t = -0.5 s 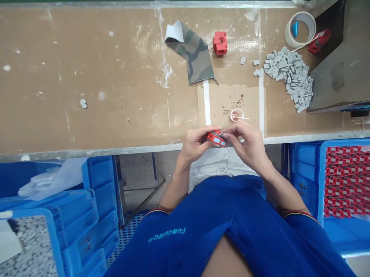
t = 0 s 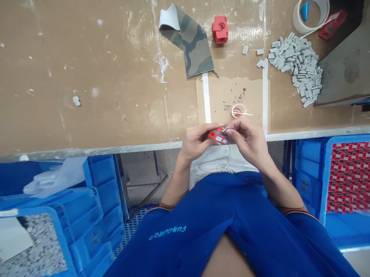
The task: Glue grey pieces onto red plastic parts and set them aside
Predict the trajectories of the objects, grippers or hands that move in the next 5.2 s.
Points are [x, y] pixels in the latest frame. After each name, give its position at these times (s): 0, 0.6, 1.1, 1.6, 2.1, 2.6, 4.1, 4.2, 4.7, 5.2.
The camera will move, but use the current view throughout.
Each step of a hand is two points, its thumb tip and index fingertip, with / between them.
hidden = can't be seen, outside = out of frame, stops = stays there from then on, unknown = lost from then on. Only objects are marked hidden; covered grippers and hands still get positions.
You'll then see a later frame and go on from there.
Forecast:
red plastic part with grey inserts: [218, 136] [218, 138] [217, 138] [219, 143] [216, 133] [218, 133] [225, 140] [252, 144] outside hidden
red plastic part: [220, 29] [220, 29] [220, 29] [220, 29] [220, 29] [220, 29] [220, 29] [220, 29] [224, 30] [202, 95]
left hand: [220, 139]/[223, 127] [221, 142]/[224, 127] [220, 141]/[224, 130] [222, 147]/[226, 132] [221, 143]/[221, 127] [221, 146]/[221, 127] [231, 154]/[234, 133] [256, 158]/[264, 132] [238, 36]/[230, 39] [206, 98]/[195, 65]
right hand: [227, 130]/[226, 134] [227, 132]/[229, 137] [227, 133]/[229, 144] [228, 141]/[226, 144] [223, 137]/[220, 141] [225, 140]/[221, 142] [235, 149]/[235, 151] [263, 153]/[264, 161] outside outside

